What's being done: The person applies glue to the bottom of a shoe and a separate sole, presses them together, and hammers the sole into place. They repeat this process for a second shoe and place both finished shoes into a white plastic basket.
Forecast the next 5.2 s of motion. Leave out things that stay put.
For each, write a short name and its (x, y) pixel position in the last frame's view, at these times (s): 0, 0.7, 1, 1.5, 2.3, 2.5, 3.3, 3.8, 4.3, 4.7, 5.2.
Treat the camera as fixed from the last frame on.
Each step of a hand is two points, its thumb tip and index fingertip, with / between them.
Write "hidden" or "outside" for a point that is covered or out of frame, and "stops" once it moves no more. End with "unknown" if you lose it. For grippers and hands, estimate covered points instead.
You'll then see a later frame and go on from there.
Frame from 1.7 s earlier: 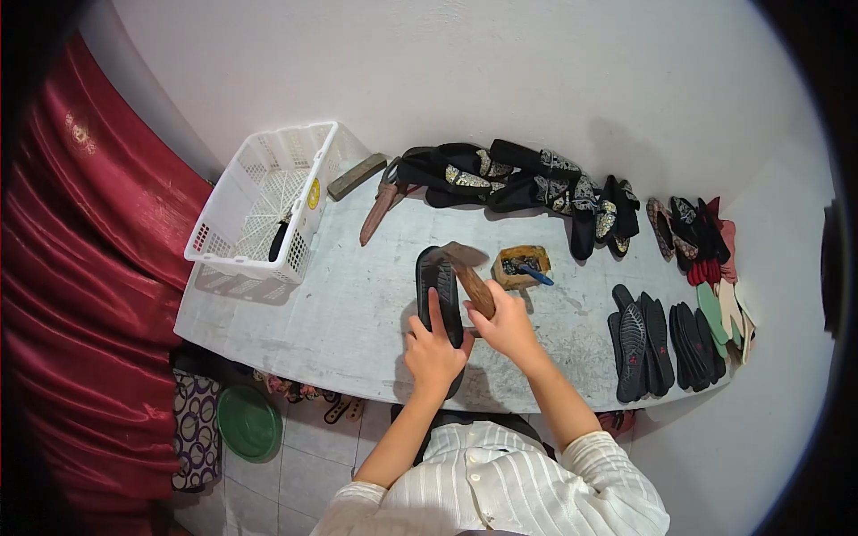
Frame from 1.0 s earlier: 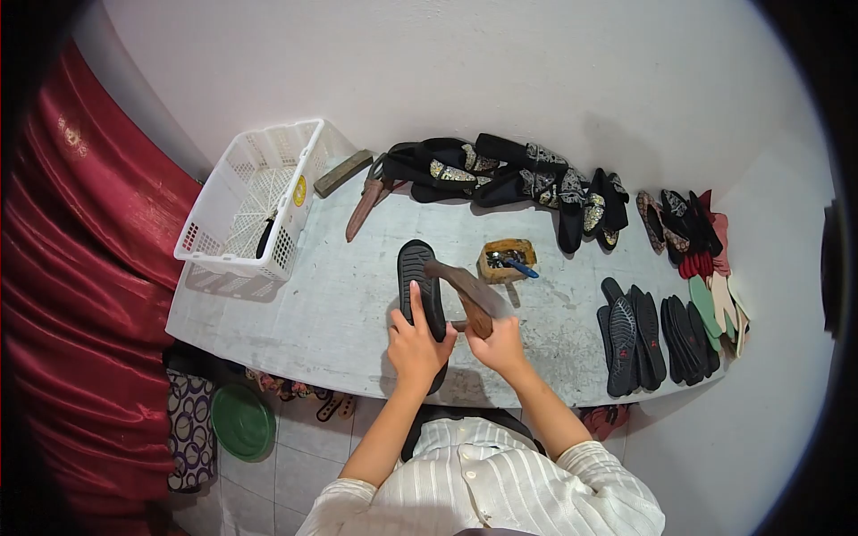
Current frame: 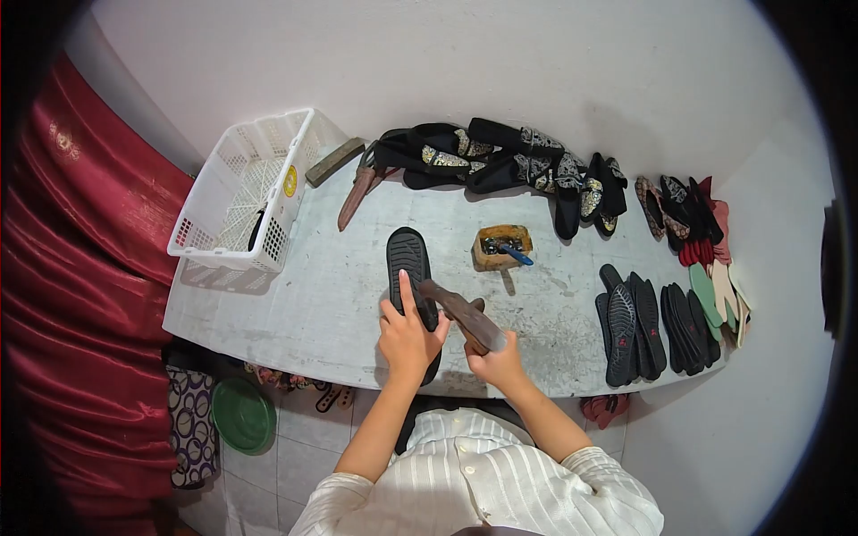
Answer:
wooden-handled cobbler's hammer: (472, 326) (483, 315) (505, 317) (482, 337) (501, 367) (478, 373) (479, 397) (463, 378) (479, 371) (481, 343) (446, 274)
left hand: (438, 318)/(402, 274) (439, 317)/(400, 272) (418, 303)/(403, 273) (418, 299)/(403, 271) (420, 300)/(404, 270) (419, 299)/(403, 270) (420, 301)/(404, 270) (421, 302)/(405, 273) (419, 301)/(402, 273) (421, 301)/(402, 270) (420, 299)/(381, 276)
right hand: (468, 350)/(467, 321) (461, 334)/(466, 307) (472, 340)/(479, 322) (474, 364)/(476, 348) (486, 381)/(486, 370) (482, 388)/(480, 373) (484, 406)/(480, 390) (482, 393)/(480, 382) (476, 383)/(473, 364) (471, 356)/(469, 333) (450, 296)/(449, 271)

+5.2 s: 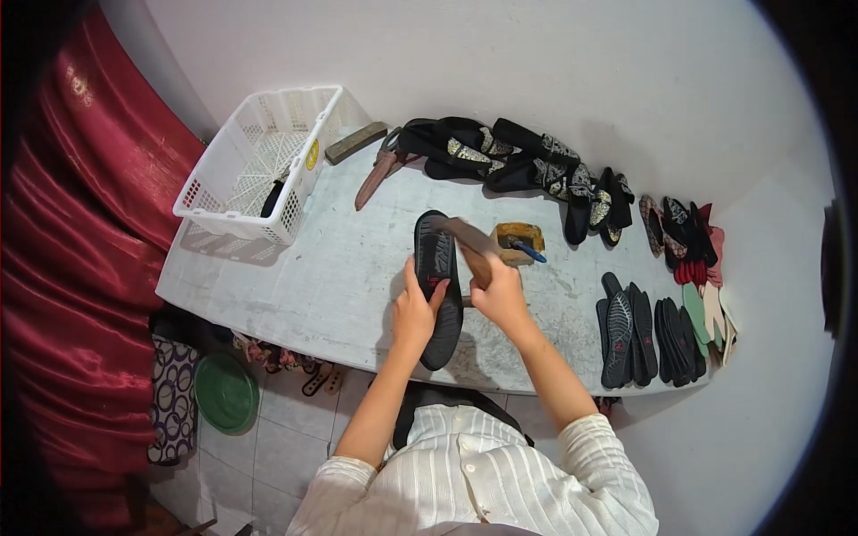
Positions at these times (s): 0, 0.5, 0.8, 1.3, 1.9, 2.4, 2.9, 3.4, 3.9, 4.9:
wooden-handled cobbler's hammer: (475, 259) (458, 247) (461, 264) (458, 276) (459, 278) (465, 325) (447, 357) (468, 394) (471, 394) (462, 316)
left hand: (447, 281)/(408, 255) (445, 281)/(411, 274) (446, 280)/(415, 275) (443, 285)/(419, 277) (423, 286)/(424, 301) (420, 285)/(425, 301) (421, 283)/(430, 303) (422, 283)/(433, 303) (423, 284)/(432, 304) (422, 284)/(422, 307)
right hand: (477, 281)/(478, 256) (475, 281)/(472, 250) (477, 298)/(474, 271) (472, 307)/(467, 287) (468, 309)/(465, 290) (472, 355)/(471, 330) (455, 383)/(458, 364) (463, 413)/(466, 389) (476, 414)/(479, 393) (462, 339)/(468, 314)

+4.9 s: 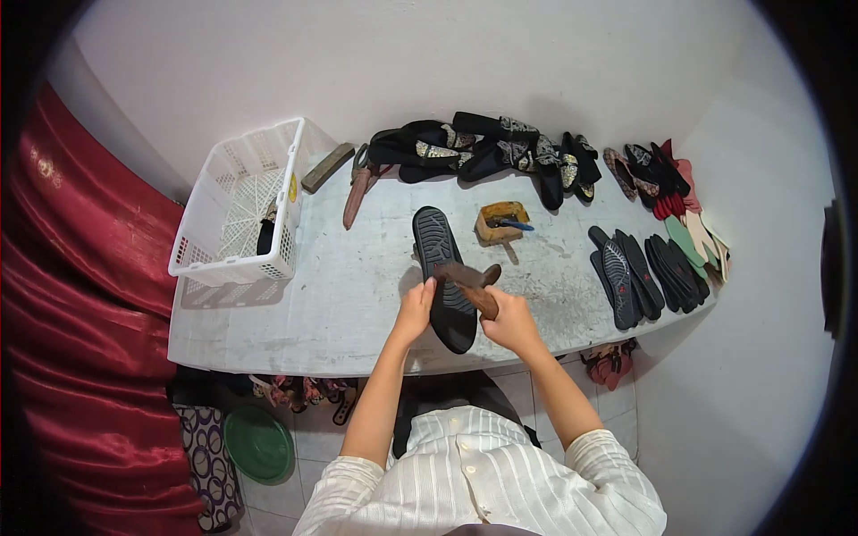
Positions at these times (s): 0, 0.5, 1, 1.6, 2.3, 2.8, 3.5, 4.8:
wooden-handled cobbler's hammer: (476, 293) (445, 223) (470, 245) (476, 292) (491, 332) (497, 355) (479, 298) (468, 226)
right hand: (482, 314)/(480, 291) (459, 256)/(463, 233) (481, 277)/(484, 254) (482, 319)/(481, 292) (491, 357)/(489, 332) (503, 379)/(500, 358) (483, 319)/(483, 295) (471, 270)/(466, 248)

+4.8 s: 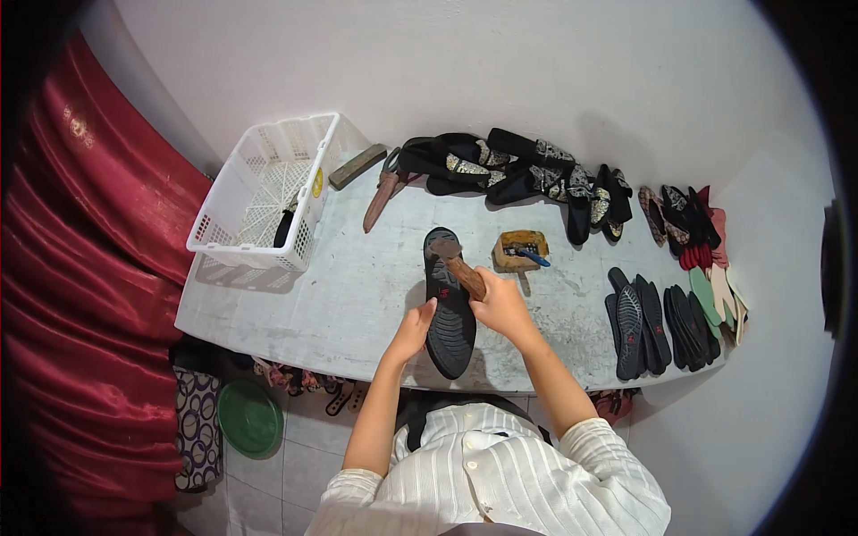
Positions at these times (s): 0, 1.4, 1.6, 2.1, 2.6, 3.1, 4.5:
wooden-handled cobbler's hammer: (461, 271) (537, 317) stops
black loafer with gold patterned toe: (449, 303) (445, 301) (448, 300) (450, 301) (448, 298) (446, 294) (391, 294)
left hand: (432, 297)/(440, 322) (421, 274)/(415, 278) (429, 298)/(408, 287) (449, 314)/(427, 287) (444, 304)/(429, 285) (441, 297)/(436, 283) (372, 332)/(359, 321)
right hand: (474, 300)/(473, 277) (492, 299)/(497, 279) (440, 243)/(450, 220) (428, 231)/(433, 228) (426, 223)/(428, 222) (417, 223)/(420, 220) (431, 305)/(396, 243)

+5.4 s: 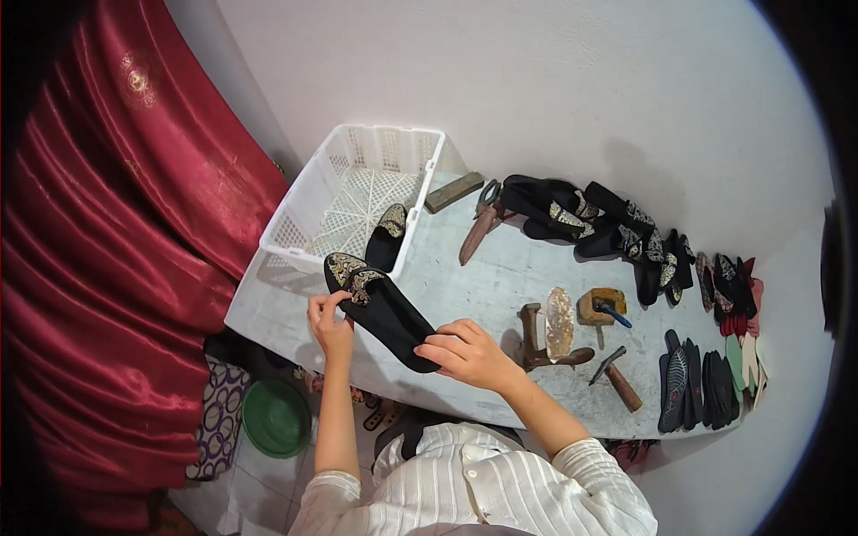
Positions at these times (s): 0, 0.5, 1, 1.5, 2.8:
black loafer with gold patterned toe: (382, 311) (339, 242) (347, 220) (351, 225) (356, 234)
left hand: (346, 310)/(344, 296) (320, 236)/(322, 222) (340, 217)/(345, 208) (345, 221)/(358, 212) (348, 223)/(360, 223)
right hand: (439, 362)/(420, 350) (358, 290)/(337, 267) (348, 244)/(337, 222) (337, 248)/(329, 237) (344, 267)/(331, 268)

